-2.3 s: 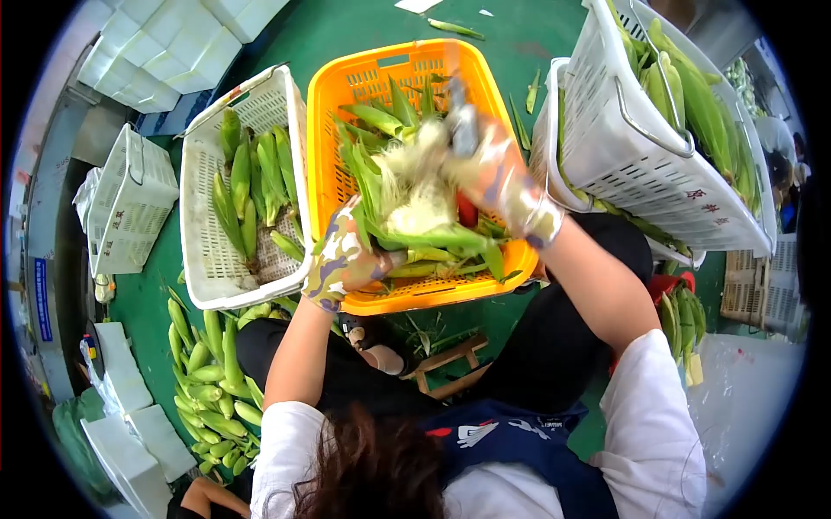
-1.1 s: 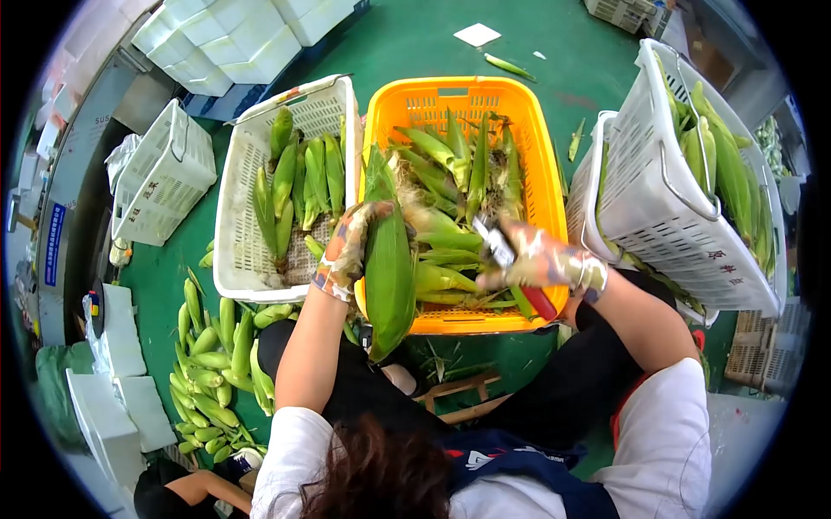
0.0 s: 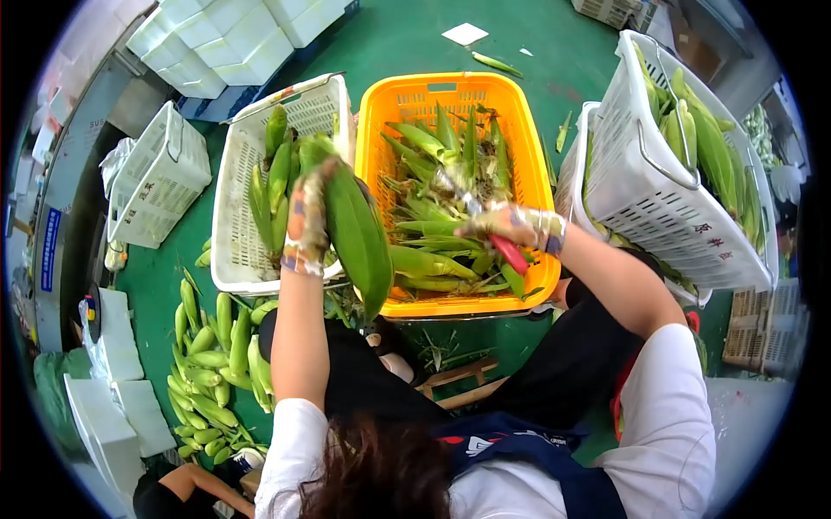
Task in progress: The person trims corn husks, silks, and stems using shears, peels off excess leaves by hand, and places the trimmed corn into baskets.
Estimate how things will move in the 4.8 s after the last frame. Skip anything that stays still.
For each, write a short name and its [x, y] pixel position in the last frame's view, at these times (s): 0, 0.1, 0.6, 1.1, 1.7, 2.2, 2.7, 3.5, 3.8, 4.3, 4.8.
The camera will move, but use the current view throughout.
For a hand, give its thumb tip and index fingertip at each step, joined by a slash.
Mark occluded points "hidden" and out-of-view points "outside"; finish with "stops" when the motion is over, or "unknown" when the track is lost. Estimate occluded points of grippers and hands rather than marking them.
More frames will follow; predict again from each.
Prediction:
red-handled pruning shears: [478, 217] [468, 238] [432, 226] [443, 199] [429, 186] [486, 161] [440, 333] [411, 350] [355, 324] [321, 247] [448, 208]
plump green ear of corn: [353, 227] [340, 218] [370, 160] [346, 160] [358, 180] [376, 195] [356, 251] [299, 339] [297, 347] [266, 346] [280, 389]
loose green husk leaves: hidden hidden hidden hidden hidden hidden hidden [363, 423] [316, 351] [253, 270] [263, 295]
left hand: [333, 167]/[351, 179] [305, 152]/[326, 160] [283, 165]/[302, 154] [261, 168]/[274, 162] [285, 155]/[310, 159] [313, 216]/[332, 197] [260, 198]/[265, 199] [203, 279]/[215, 271] [235, 322]/[245, 304] [199, 350]/[209, 340] [237, 399]/[249, 401]
right hand: [469, 237]/[470, 228] [457, 267]/[469, 245] [412, 244]/[429, 213] [446, 209]/[458, 194] [431, 207]/[437, 179] [444, 173]/[450, 152] [442, 337]/[420, 285] [393, 411]/[385, 354] [336, 373]/[327, 320] [296, 250]/[293, 195] [430, 229]/[449, 180]

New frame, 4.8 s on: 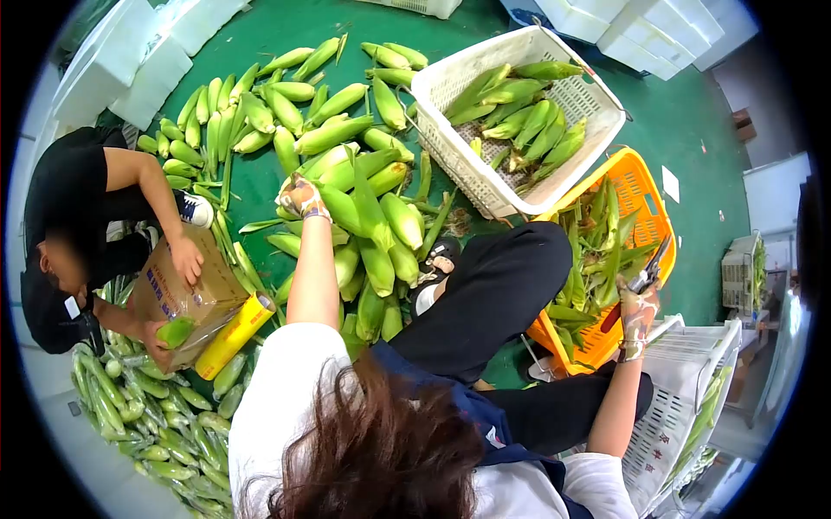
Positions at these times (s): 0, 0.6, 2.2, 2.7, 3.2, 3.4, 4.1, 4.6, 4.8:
red-handled pruning shears: [638, 284] [569, 210] [651, 310] [653, 313] [660, 317] [683, 327] [691, 338] [689, 331] [629, 312]
loose green husk leaves: [570, 193] [536, 210] hidden hidden hidden hidden hidden hidden hidden
left hand: [296, 171]/[301, 184] [290, 188]/[291, 199] [491, 221]/[498, 209] [493, 223]/[491, 236] [488, 227]/[481, 241] [473, 218]/[471, 229] [509, 238]/[499, 250] [503, 239]/[495, 248] [452, 229]/[446, 237]
right hand: [621, 280]/[651, 274] [546, 200]/[551, 189] [636, 311]/[661, 302] [637, 311]/[655, 304] [646, 314]/[655, 307] [674, 329]/[670, 308] [672, 345]/[682, 318] [669, 338]/[672, 323] [614, 319]/[622, 312]

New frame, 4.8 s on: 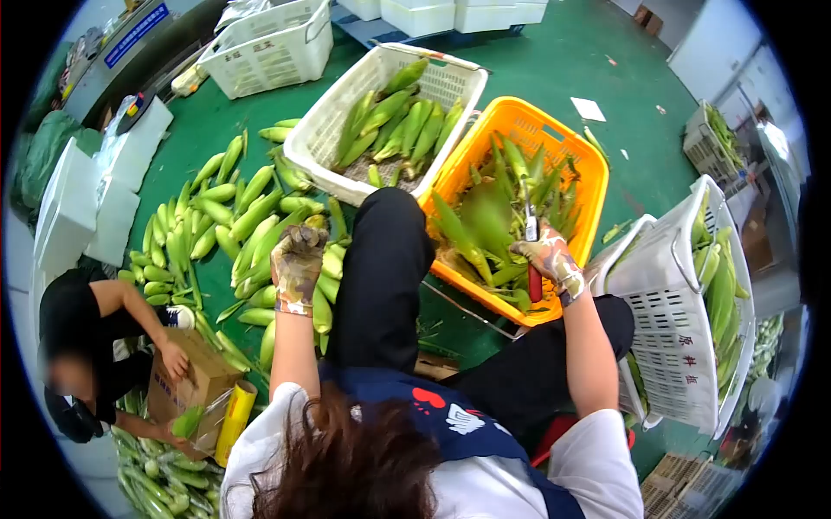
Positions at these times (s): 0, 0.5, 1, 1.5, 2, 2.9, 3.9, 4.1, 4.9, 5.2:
red-handled pruning shears: [531, 234] [486, 222] [454, 148] [446, 150] [446, 158] [491, 131] [479, 185] [457, 169] [500, 193] [522, 269]
long green ear of corn with brown silk: hidden hidden hidden hidden hidden [416, 109] [394, 81] [365, 87] [431, 108] [477, 131]
left hand: [292, 236]/[293, 244] [255, 279]/[262, 280] [424, 134]/[417, 129] [424, 154]/[419, 153] [421, 195]/[417, 194] [380, 136]/[372, 126] [353, 63]/[358, 59] [343, 78]/[345, 67] [384, 73]/[401, 76] [429, 74]/[444, 78]
right hand: [514, 247]/[528, 238] [474, 232]/[482, 231] [458, 161]/[470, 143] [457, 152]/[459, 131] [455, 161]/[457, 142] [471, 130]/[480, 131] [466, 194]/[466, 185] [449, 161]/[441, 170] [491, 212]/[480, 204] [504, 280]/[511, 273]

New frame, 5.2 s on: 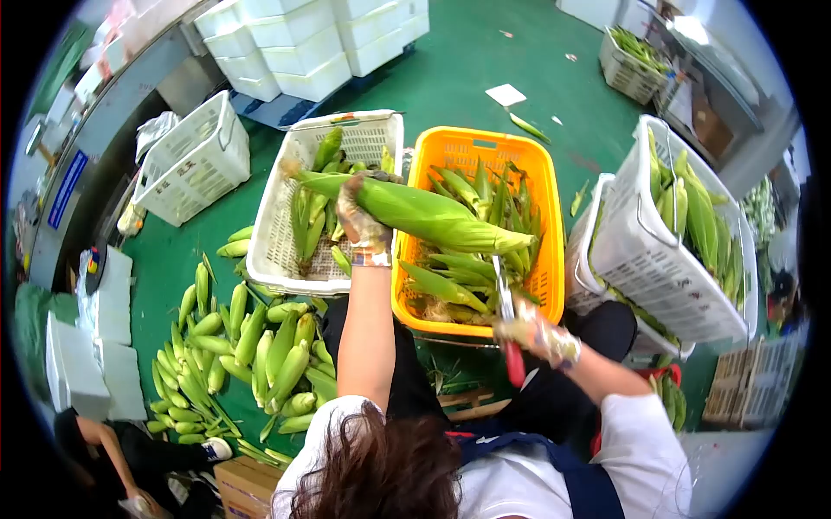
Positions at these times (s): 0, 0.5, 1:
red-handled pruning shears: [506, 311] [499, 239] [514, 220]
long green ear of corn with brown silk: [415, 211] [423, 231] [405, 243]
left hand: [348, 177]/[363, 172] [448, 198]/[426, 171] [412, 185]/[402, 177]
right hand: [495, 330]/[499, 318] [501, 260]/[508, 215] [502, 241]/[497, 248]

